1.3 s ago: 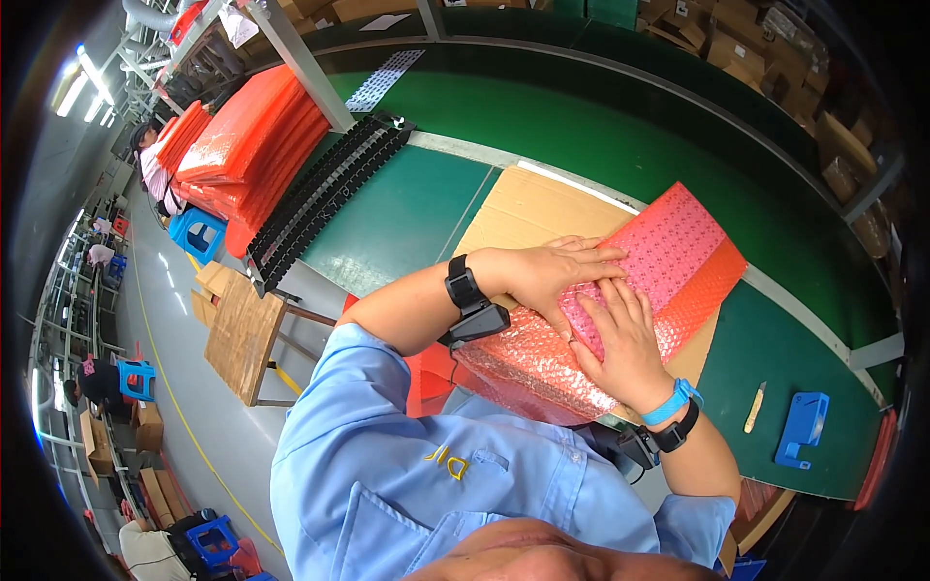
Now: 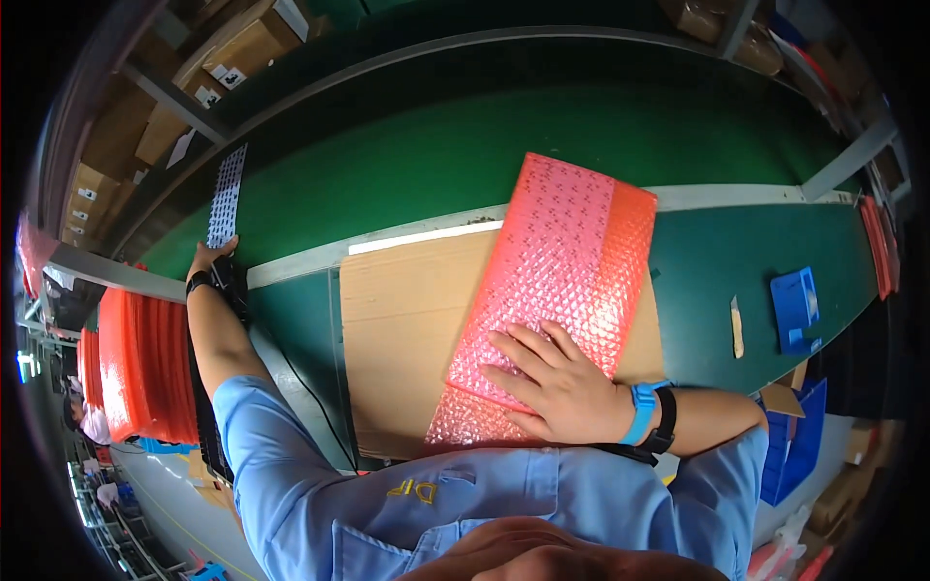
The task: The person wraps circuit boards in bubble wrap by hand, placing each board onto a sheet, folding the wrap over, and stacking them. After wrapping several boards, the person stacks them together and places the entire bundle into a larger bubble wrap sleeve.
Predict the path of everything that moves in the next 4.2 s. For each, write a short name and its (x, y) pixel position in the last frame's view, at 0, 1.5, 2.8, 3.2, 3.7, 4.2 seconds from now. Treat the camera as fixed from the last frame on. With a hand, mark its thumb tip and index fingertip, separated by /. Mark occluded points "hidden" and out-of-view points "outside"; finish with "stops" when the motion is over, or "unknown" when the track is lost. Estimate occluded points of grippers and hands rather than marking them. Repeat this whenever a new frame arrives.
red bubble-wrap bundle of circuit boards: (559, 283) (583, 316) (609, 309) (564, 454) (559, 457) (556, 455)
white keyboard circuit board: (227, 196) (515, 363) (492, 479) outside (566, 569) (578, 517)
loose length of red bubble wrap: (472, 421) (504, 409) (507, 415) (447, 474) (447, 473) (435, 474)
left hand: (240, 240)/(207, 242) (464, 369)/(446, 350) (469, 375)/(451, 357) (401, 466)/(385, 460) (410, 481)/(397, 477) (391, 480)/(387, 480)
right hand: (515, 414)/(491, 369) (552, 157)/(556, 144) (592, 119)/(591, 111) (725, 418)/(753, 383) (677, 427)/(698, 398) (648, 433)/(657, 405)

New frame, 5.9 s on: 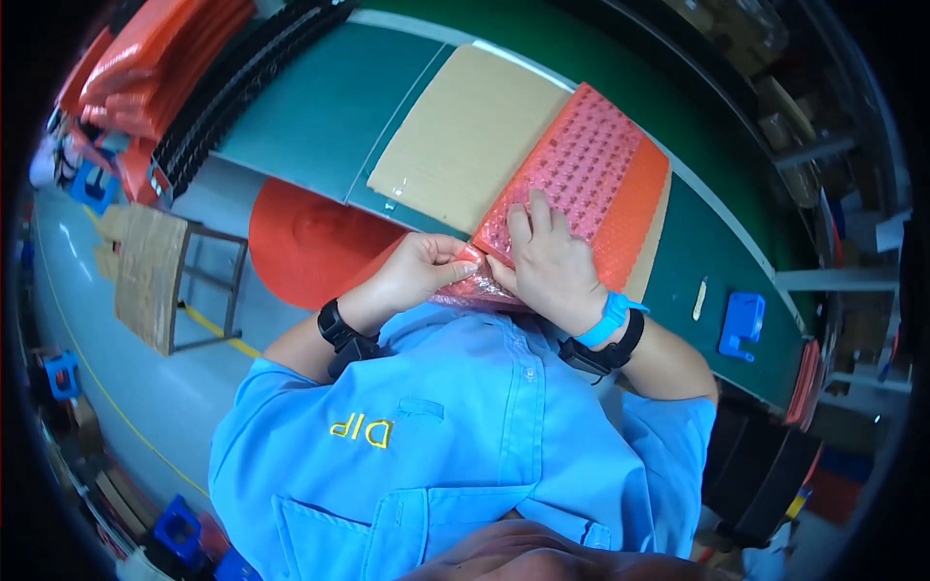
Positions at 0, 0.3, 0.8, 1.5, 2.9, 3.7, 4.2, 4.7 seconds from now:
red bubble-wrap bundle of circuit boards: (581, 186) (566, 180) (563, 173) (552, 233) (536, 224) (551, 227) (562, 229) (560, 230)
white keyboard circuit board: (570, 171) (554, 172) (556, 158) hidden hidden hidden hidden hidden
left hand: (471, 263)/(481, 257) (474, 263)/(490, 256) (468, 218)/(459, 207) (394, 233)/(401, 209) (382, 214)/(380, 193) (383, 226)/(393, 201) stops
right hand: (500, 251)/(518, 209) (494, 261)/(515, 206) (508, 231)/(544, 177) (621, 246)/(661, 217) (614, 460)/(579, 447) (646, 250)/(667, 241) (642, 254)/(662, 252) (641, 254)/(660, 251)

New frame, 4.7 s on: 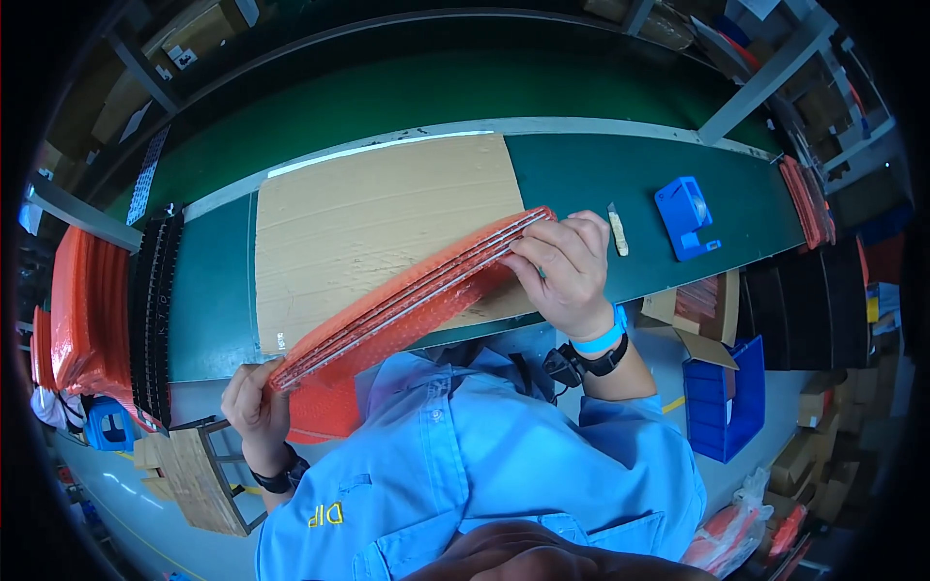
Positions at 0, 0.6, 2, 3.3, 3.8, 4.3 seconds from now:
red bubble-wrap bundle of circuit boards: (410, 298) (399, 283) (429, 194) (466, 240) (457, 247) (466, 244)
white keyboard circuit board: (147, 176) (147, 176) (183, 150) (426, 204) (418, 213) (424, 217)
loose length of red bubble wrap: hidden hidden (336, 327) (374, 343) stops
left hand: (292, 373)/(275, 359) (279, 357)/(267, 348) (187, 188)/(149, 189) (351, 291)/(325, 252) (340, 281)/(333, 258) (353, 284)/(339, 258)
right hand: (508, 258)/(518, 247) (499, 229)/(502, 191) (381, 320)/(352, 271) (488, 106)/(480, 91) (486, 127)/(491, 111) (492, 130)/(494, 117)

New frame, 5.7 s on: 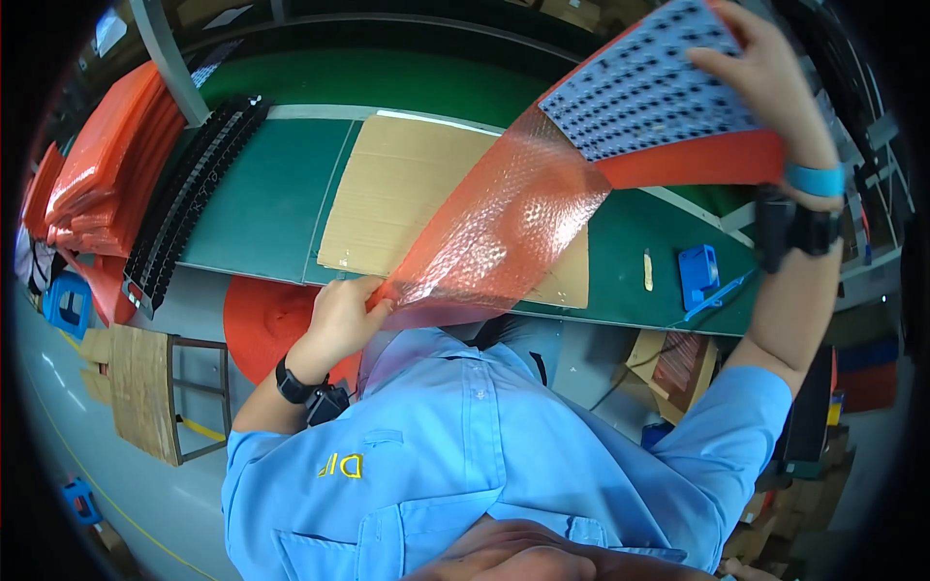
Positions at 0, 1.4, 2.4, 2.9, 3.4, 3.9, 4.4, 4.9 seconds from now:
red bubble-wrap bundle of circuit boards: (683, 131) (558, 157) (548, 157) stops
white keyboard circuit board: (654, 84) (550, 142) (539, 146) stops
white keyboard circuit board: (211, 65) (211, 65) (211, 65) (211, 65) (211, 65) (211, 65) (211, 65) (332, 51)
small cream-handled knife: (648, 270) (648, 270) (431, 226) (564, 297) (638, 257) stops
loose length of red bubble wrap: (465, 269) (474, 275) (442, 292) (454, 292) (455, 288) (297, 331) (449, 267) (452, 290)
left hand: (392, 303)/(383, 292) (428, 268)/(436, 240) (406, 271)/(452, 203) (408, 267)/(447, 201) (430, 236)/(430, 243) (258, 281)/(271, 284) (466, 214)/(467, 213) (325, 90)/(282, 75)
right hand: (696, 56)/(694, 16) (502, 189)/(512, 160) (453, 244)/(449, 230) (584, 306)/(584, 300) (469, 245)/(468, 199) (454, 257)/(450, 207) (483, 273)/(471, 272) (484, 278)/(474, 265)

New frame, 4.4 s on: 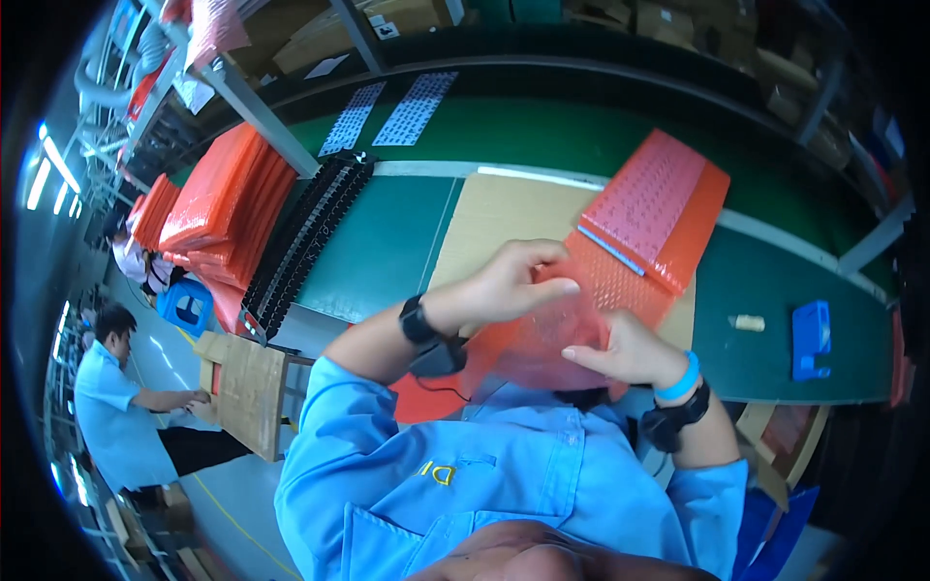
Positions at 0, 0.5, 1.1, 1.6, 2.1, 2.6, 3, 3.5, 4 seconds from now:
red bubble-wrap bundle of circuit boards: (657, 208) (657, 208) (657, 208) (657, 208) (657, 208) (657, 208) (666, 221) (627, 303) (634, 286)
white keyboard circuit board: (644, 199) (644, 199) (644, 199) (644, 199) (644, 199) (644, 199) (657, 204) (614, 272) (624, 257)
white keyboard circuit board: (416, 109) (435, 101) (424, 205) stops
white keyboard circuit board: (352, 118) (352, 118) (352, 118) (396, 100) (337, 183) (343, 194) stops
loose length of red bubble wrap: (545, 334) (551, 355) (539, 365) (550, 367) (539, 367) (523, 374) (457, 374) hidden hidden
left hand: (563, 283)/(565, 282) (436, 139)/(392, 125) (382, 170)/(356, 145) (398, 134)/(357, 124) (313, 245)/(285, 213) (508, 358)/(507, 346) (445, 328)/(434, 313) (551, 375)/(546, 357) (547, 375)/(576, 341)
right hand: (579, 343)/(569, 338) (583, 345)/(574, 331) (596, 346)/(577, 332) (597, 366)/(574, 340) (579, 352)/(574, 333) (550, 383)/(554, 344) (570, 289)/(573, 280) (597, 355)/(617, 347) (764, 297)/(766, 305)

